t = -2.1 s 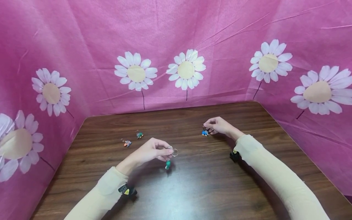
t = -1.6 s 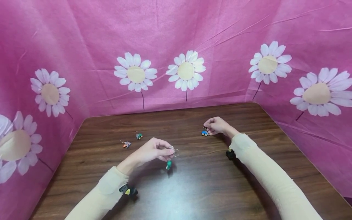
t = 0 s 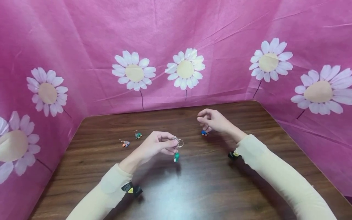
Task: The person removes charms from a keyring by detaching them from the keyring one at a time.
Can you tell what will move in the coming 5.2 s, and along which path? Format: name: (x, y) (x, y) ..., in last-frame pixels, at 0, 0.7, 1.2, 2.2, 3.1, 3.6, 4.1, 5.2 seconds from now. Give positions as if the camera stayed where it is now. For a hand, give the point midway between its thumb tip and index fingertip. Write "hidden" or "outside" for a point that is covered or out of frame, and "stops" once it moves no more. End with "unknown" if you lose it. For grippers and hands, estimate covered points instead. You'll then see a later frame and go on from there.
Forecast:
green and white figure charm: (177, 157) (177, 140) (182, 137) (189, 134) (191, 143) (191, 143) (192, 144) (192, 153)
metal keyring with silver key: (179, 143) (175, 129) (175, 132) (176, 137) (176, 139) (176, 139) (176, 141) (177, 155)
left hand: (181, 144) (177, 130) (176, 133) (180, 139) (180, 141) (179, 143) (179, 144) (178, 160)
right hand: (202, 119) (177, 145) (183, 142) (183, 143) (184, 141) (183, 139) (184, 141) (183, 154)

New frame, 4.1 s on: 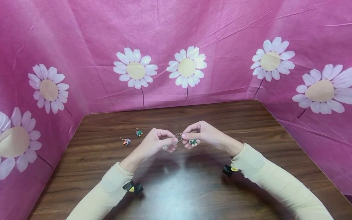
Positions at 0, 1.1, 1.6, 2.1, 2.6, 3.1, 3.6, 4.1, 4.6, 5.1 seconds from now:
green and white figure charm: (193, 142) (193, 151) (195, 146) (193, 143) (194, 145) (193, 147) (192, 148) stops
metal keyring with silver key: (178, 139) (179, 153) (179, 145) (179, 139) (178, 139) (177, 141) (176, 144) (176, 147) (176, 143) (176, 147)
left hand: (180, 143) (179, 158) (181, 147) (182, 145) (180, 142) (180, 143) (179, 146) stops
right hand: (185, 139) (184, 152) (186, 146) (185, 140) (184, 143) (184, 145) (183, 147) (183, 150) stops

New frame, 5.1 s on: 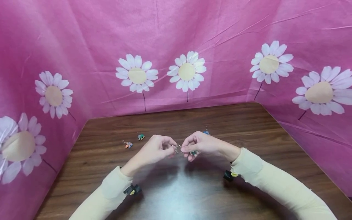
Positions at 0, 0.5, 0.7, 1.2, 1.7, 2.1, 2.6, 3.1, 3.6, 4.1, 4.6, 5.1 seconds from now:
green and white figure charm: (194, 153) (196, 147) (195, 149) (194, 150) (192, 147) (194, 145) (206, 134) (219, 132) (214, 132) stops
metal keyring with silver key: (177, 150) (176, 148) (176, 147) (177, 148) (180, 155) (181, 155) (171, 143) (160, 145) (159, 139) (160, 136) stops
left hand: (179, 150) (179, 148) (180, 145) (180, 148) (183, 156) (183, 157) (173, 147) (165, 142) (162, 137) (164, 133) stops
right hand: (185, 154) (187, 147) (187, 149) (185, 150) (184, 145) (186, 142) (205, 129) (218, 127) (216, 127) stops

